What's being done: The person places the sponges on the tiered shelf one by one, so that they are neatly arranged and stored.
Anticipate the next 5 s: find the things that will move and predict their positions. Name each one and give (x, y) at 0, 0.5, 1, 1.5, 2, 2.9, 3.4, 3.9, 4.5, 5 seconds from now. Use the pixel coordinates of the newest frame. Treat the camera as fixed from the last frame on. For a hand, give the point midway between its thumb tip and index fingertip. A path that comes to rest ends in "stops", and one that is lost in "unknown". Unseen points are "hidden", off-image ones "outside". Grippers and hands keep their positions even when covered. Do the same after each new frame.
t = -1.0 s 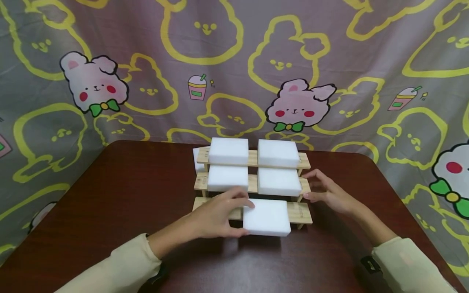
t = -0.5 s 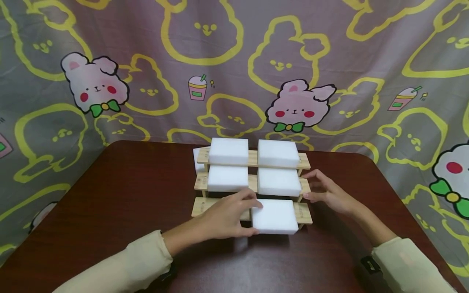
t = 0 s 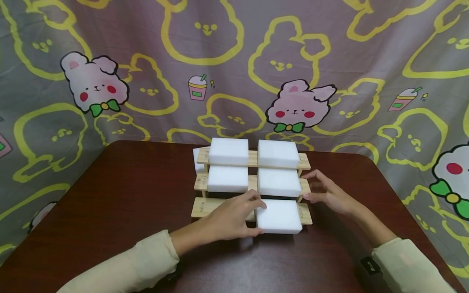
white rectangular sponge: (199, 160) (199, 160) (199, 160) (199, 160) (199, 160) (199, 160) (199, 160) (199, 160) (199, 160) (186, 170)
left hand: (264, 221) (264, 221) (264, 220) (265, 215) (266, 213) (264, 211) (221, 180) (188, 157) (201, 164) (183, 170)

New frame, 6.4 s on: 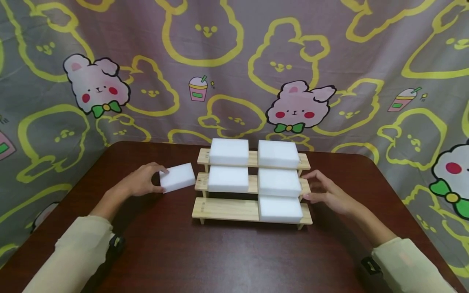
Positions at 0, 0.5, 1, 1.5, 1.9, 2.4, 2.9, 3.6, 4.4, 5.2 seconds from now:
white rectangular sponge: (177, 177) (173, 174) (172, 172) (171, 173) (171, 175) (171, 178) (171, 182) (170, 195) (195, 208) (213, 211)
left hand: (166, 182) (162, 179) (159, 177) (157, 178) (157, 179) (157, 183) (157, 186) (157, 198) (181, 212) (199, 216)

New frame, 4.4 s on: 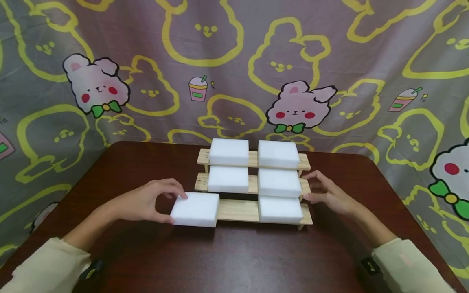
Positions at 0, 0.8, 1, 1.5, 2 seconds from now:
white rectangular sponge: (196, 209) (213, 212) (213, 212) (216, 210) (224, 207)
left hand: (182, 212) (199, 217) (198, 217) (201, 215) (209, 213)

